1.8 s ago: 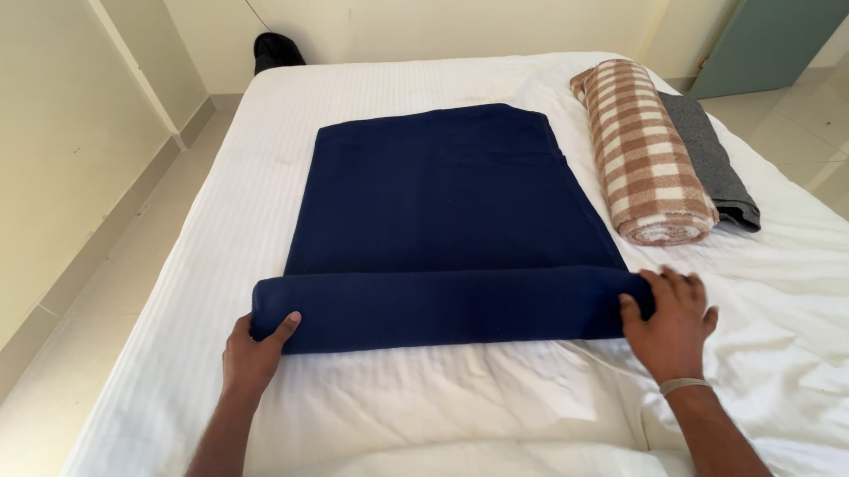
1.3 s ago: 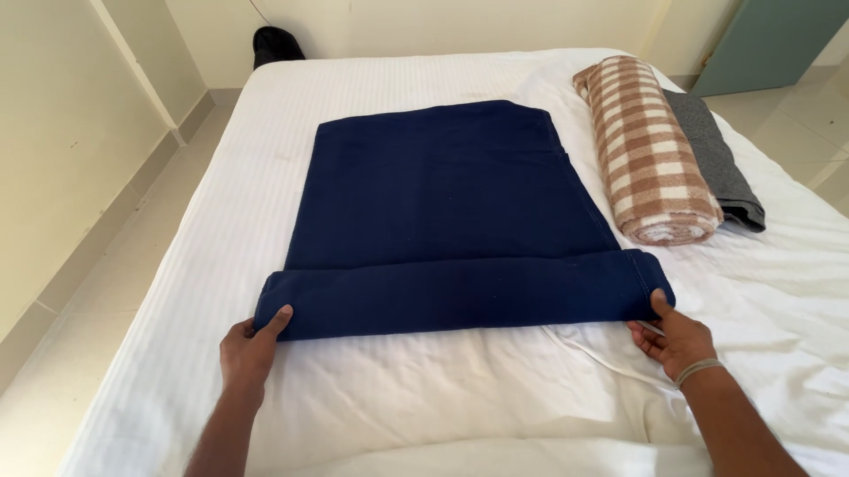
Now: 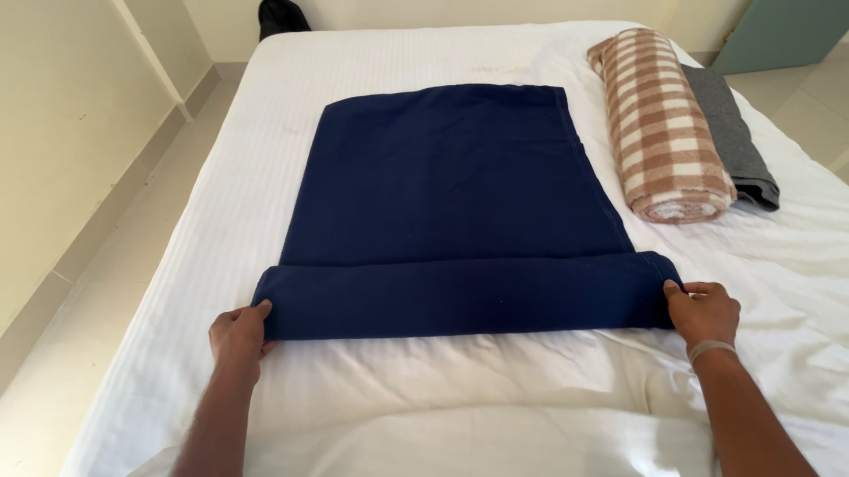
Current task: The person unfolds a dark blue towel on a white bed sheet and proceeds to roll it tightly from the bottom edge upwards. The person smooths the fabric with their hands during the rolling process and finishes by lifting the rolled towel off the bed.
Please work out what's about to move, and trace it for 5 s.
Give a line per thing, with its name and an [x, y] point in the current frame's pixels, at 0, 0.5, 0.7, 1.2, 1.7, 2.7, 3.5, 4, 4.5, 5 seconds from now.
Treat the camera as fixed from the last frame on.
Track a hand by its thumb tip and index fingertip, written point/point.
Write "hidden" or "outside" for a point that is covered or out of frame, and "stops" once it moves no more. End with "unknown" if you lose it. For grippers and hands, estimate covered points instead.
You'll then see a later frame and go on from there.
dark blue towel: [456, 219] [463, 229] [465, 233] [459, 235] [459, 235] [459, 235] [459, 235] [459, 235] [465, 227] [474, 258]
left hand: [268, 302]/[253, 314] [275, 307]/[248, 304] [277, 318]/[248, 307] [413, 335]/[409, 293] [376, 310]/[352, 281] [305, 294]/[264, 282] [384, 301]/[358, 277] [429, 321]/[413, 281] [353, 374]/[325, 293] [294, 371]/[327, 325]
right hand: [664, 284]/[686, 293] [673, 295]/[696, 296] [674, 308]/[697, 300] [407, 329]/[413, 287] [654, 296]/[678, 279] [618, 283]/[629, 267] [584, 321]/[571, 288] [586, 323]/[572, 288] [598, 350]/[572, 282] [652, 365]/[613, 324]

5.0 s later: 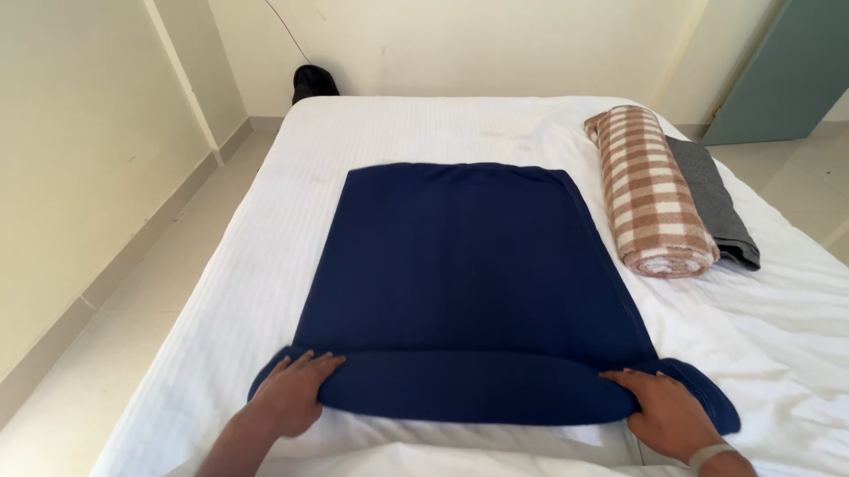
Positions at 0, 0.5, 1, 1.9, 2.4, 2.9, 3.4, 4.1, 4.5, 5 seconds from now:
dark blue towel: [475, 299] [468, 276] [475, 274] [469, 263] [463, 273] [470, 290] stops
left hand: [306, 397]/[339, 356] [321, 337]/[279, 317] [320, 333]/[285, 338] [302, 323]/[282, 330] [269, 329]/[257, 337] [300, 340]/[277, 346] [399, 344]/[394, 316] [413, 347]/[389, 312] [342, 339]/[327, 318] [411, 355]/[401, 323]
right hand: [638, 408]/[602, 368] [631, 367]/[631, 342] [674, 348]/[686, 339] [629, 333]/[660, 335] [648, 342]/[656, 343] [660, 347]/[671, 361] [506, 341]/[502, 318] [532, 341]/[547, 314] [620, 334]/[632, 317] [527, 349]/[530, 318]

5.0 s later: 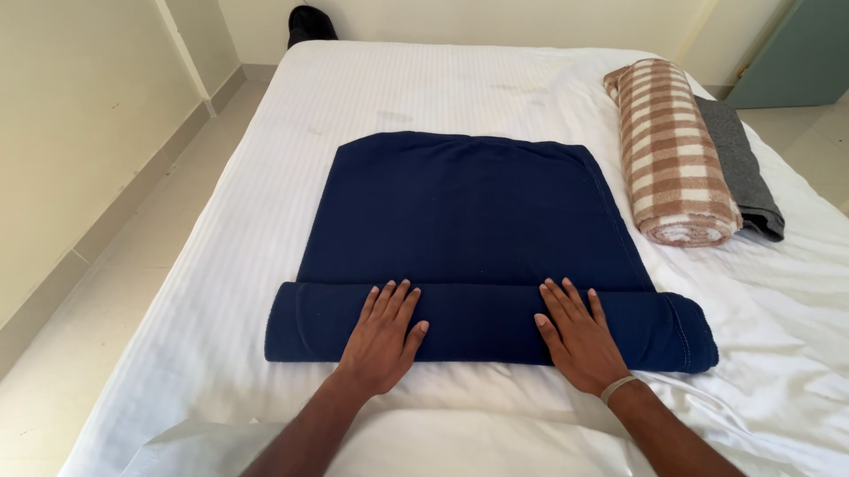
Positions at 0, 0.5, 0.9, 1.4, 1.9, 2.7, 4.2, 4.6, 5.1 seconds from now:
dark blue towel: [478, 256] [478, 256] [476, 259] [482, 259] [492, 284] [481, 264] [478, 249] [477, 275] [476, 287]
left hand: [421, 323]/[410, 289] [324, 293]/[312, 276] [385, 351]/[389, 307] [363, 338]/[392, 290] [356, 369]/[385, 339] [361, 302]/[370, 267] [325, 314]/[328, 263] [304, 334]/[317, 292] [295, 310]/[275, 304]
right hand: [542, 319]/[545, 287] [644, 304]/[656, 291] [649, 336]/[656, 296] [604, 355]/[579, 299] [630, 374]/[608, 353] [613, 316]/[615, 280] [656, 328]/[662, 282] [692, 337]/[685, 324] [730, 346]/[730, 348]

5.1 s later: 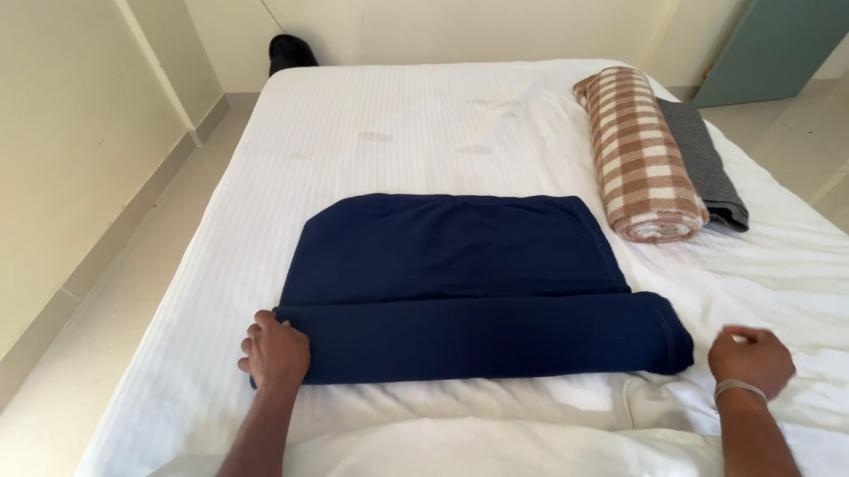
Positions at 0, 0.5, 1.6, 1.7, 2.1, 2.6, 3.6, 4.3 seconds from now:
dark blue towel: [462, 291] [456, 291] [434, 20] [460, 22] [447, 220] [459, 275] [461, 284] [463, 282]
left hand: [288, 327]/[268, 323] [286, 319]/[257, 345] outside/[216, 0] [199, 22]/[216, 30] [289, 248]/[280, 258] [282, 308]/[271, 325] [374, 329]/[346, 294] [346, 329]/[323, 307]
right hand: [707, 332]/[708, 334] [653, 317]/[672, 341] unknown

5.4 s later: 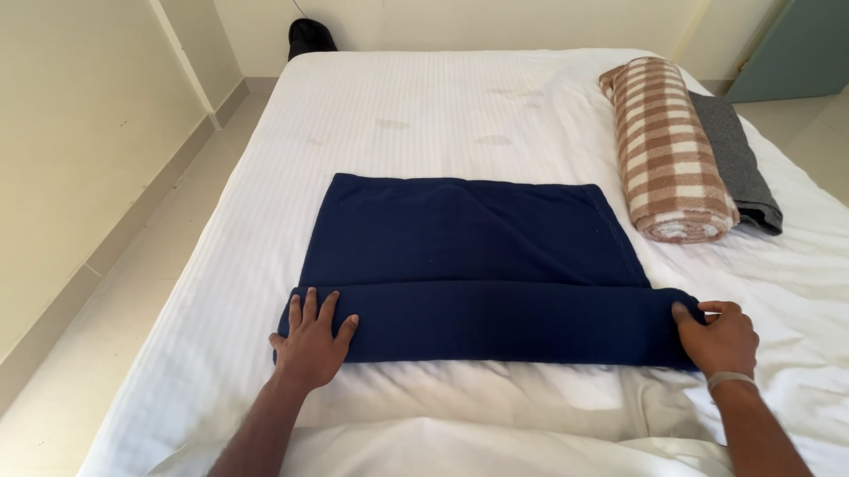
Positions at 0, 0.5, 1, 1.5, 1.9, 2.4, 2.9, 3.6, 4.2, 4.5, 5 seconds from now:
dark blue towel: [478, 274] [471, 274] [472, 278] [471, 290] [471, 294] [466, 290] [466, 290] [452, 264] [464, 271] [456, 262] [459, 247]
left hand: [352, 319]/[329, 294] [353, 316]/[330, 292] [383, 363]/[390, 296] [347, 371]/[385, 315] [396, 301]/[394, 276] [418, 232]/[403, 206] [421, 217]/[412, 191] [310, 164]/[292, 162] [356, 237]/[329, 211] [373, 255]/[347, 234] [337, 343]/[347, 280]
right hand: [685, 310]/[707, 312] [656, 326]/[654, 310] [600, 364]/[575, 294] [614, 374]/[581, 313] [560, 337]/[547, 298] [519, 232]/[525, 209] [481, 220]/[482, 198] [585, 167]/[596, 162] [574, 245]/[584, 228] [567, 294]/[571, 266] [615, 346]/[606, 291]

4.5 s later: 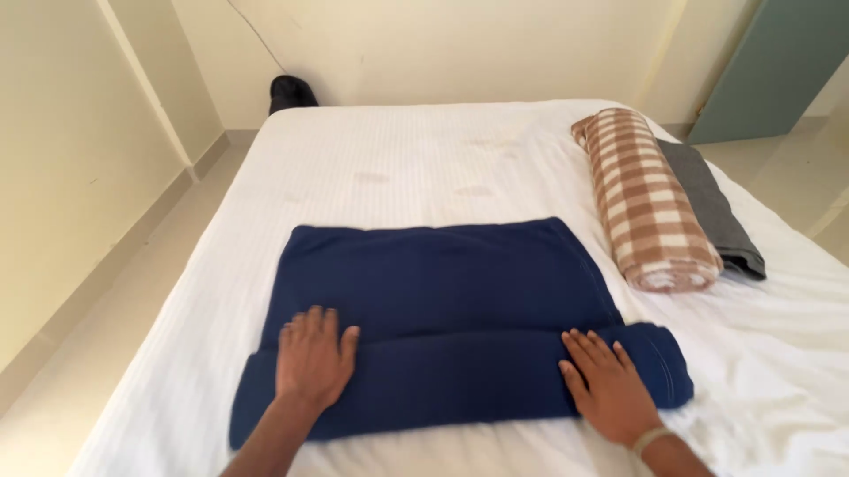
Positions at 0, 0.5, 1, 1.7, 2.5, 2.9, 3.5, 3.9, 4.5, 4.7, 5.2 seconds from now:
dark blue towel: [446, 331] [449, 315] [438, 348] [450, 350] [447, 351] [451, 352] [456, 351] [453, 349] [453, 352] [451, 346] [457, 337]
left hand: [355, 333]/[328, 310] [316, 439]/[327, 363] [274, 464]/[308, 395] outside/[314, 396] outside/[307, 397] [269, 471]/[304, 407] [268, 472]/[299, 412] [270, 449]/[298, 404] [256, 420]/[261, 380] [253, 406]/[236, 358] [254, 400]/[243, 382]
right hand: [566, 368]/[567, 335] [623, 426]/[607, 363] [654, 428]/[629, 379] [590, 442]/[595, 387] [651, 434]/[626, 384] [660, 433]/[643, 396] [668, 418]/[644, 389] [666, 414]/[642, 386] [658, 382]/[643, 362] [656, 374]/[651, 356] [681, 368]/[683, 349]

